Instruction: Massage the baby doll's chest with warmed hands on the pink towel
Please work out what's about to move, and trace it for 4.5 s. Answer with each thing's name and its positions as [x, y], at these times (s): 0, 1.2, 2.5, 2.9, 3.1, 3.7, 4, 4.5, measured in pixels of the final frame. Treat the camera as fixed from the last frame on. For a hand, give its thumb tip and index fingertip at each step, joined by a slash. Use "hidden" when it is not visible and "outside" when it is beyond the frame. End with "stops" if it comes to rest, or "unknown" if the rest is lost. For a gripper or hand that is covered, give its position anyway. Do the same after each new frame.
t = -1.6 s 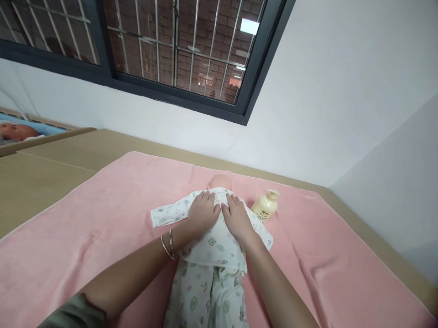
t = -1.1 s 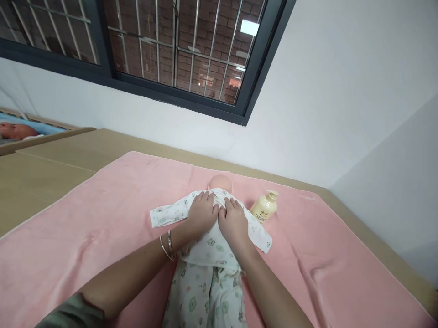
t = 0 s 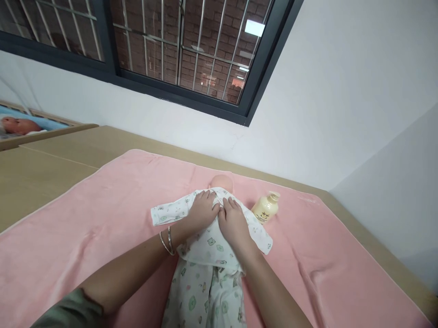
left hand: [216, 202]/[216, 195] [219, 205]/[218, 194] [211, 200]/[217, 194] [211, 200]/[216, 194] [213, 201]/[215, 194] [235, 209]/[234, 195] [251, 177]/[262, 182] [246, 185]/[266, 190]
right hand: [222, 207]/[222, 198] [229, 203]/[226, 195] [225, 204]/[226, 191] [224, 207]/[223, 192] [222, 208]/[220, 196] [251, 201]/[246, 187] [271, 199]/[268, 186] [250, 193]/[251, 184]

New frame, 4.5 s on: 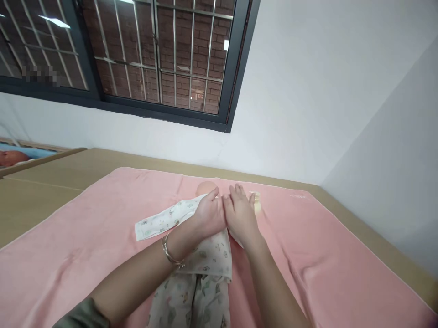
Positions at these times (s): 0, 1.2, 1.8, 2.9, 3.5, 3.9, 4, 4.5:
left hand: [221, 187]/[241, 189] [193, 221]/[217, 204] [167, 178]/[191, 176] [194, 207]/[201, 200] [196, 209]/[204, 202] [196, 207]/[200, 199] [197, 208]/[201, 200] [201, 211]/[205, 202]
right hand: [226, 194]/[230, 186] [157, 266]/[165, 208] [164, 263]/[163, 220] [200, 216]/[198, 205] [203, 212]/[199, 202] [206, 212]/[209, 202] [204, 213]/[205, 202] [206, 213]/[202, 200]

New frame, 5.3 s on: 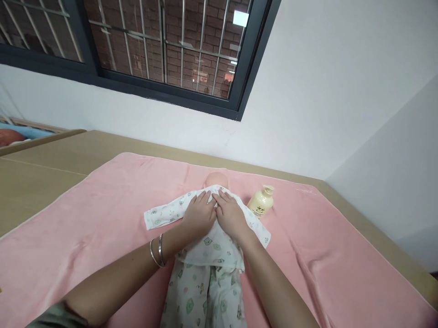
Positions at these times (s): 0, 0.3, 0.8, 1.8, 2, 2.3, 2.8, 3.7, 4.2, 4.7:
right hand: [219, 206]/[212, 193] [220, 204]/[214, 192] [218, 206]/[215, 195] [218, 203]/[218, 194] [220, 200]/[222, 190] [217, 204]/[219, 195] [220, 201]/[222, 190] [219, 202]/[220, 191] [219, 202]/[220, 191] [217, 205]/[221, 195]

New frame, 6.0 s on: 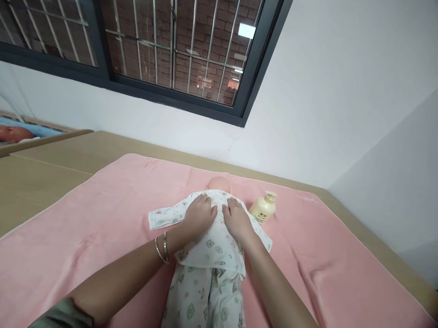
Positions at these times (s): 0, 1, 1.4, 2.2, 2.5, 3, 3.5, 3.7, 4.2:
left hand: [214, 205]/[211, 201] [215, 206]/[218, 197] [213, 205]/[213, 196] [212, 206]/[212, 195] [213, 206]/[212, 195] [255, 205]/[250, 181] [245, 176]/[255, 183] [247, 179]/[260, 184] [222, 184]/[248, 185]
right hand: [224, 204]/[225, 199] [222, 203]/[222, 195] [223, 203]/[222, 196] [221, 207]/[217, 196] [219, 207]/[215, 198] [254, 193]/[244, 182] [271, 194]/[266, 182] [265, 189]/[261, 185] [203, 226]/[221, 188]

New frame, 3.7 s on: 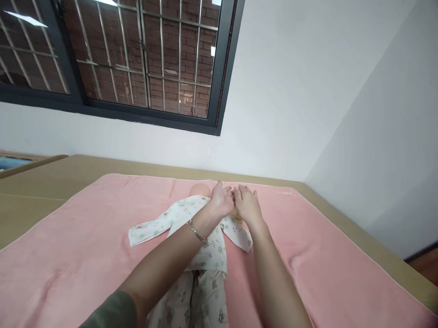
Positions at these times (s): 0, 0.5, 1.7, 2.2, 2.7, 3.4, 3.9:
left hand: [221, 180]/[235, 184] [191, 187]/[217, 185] unknown
right hand: [237, 187]/[235, 185] [172, 225]/[188, 191] [170, 285]/[198, 217] [152, 282]/[143, 233] [189, 220]/[186, 210] [191, 218]/[189, 207] [191, 218]/[189, 206]

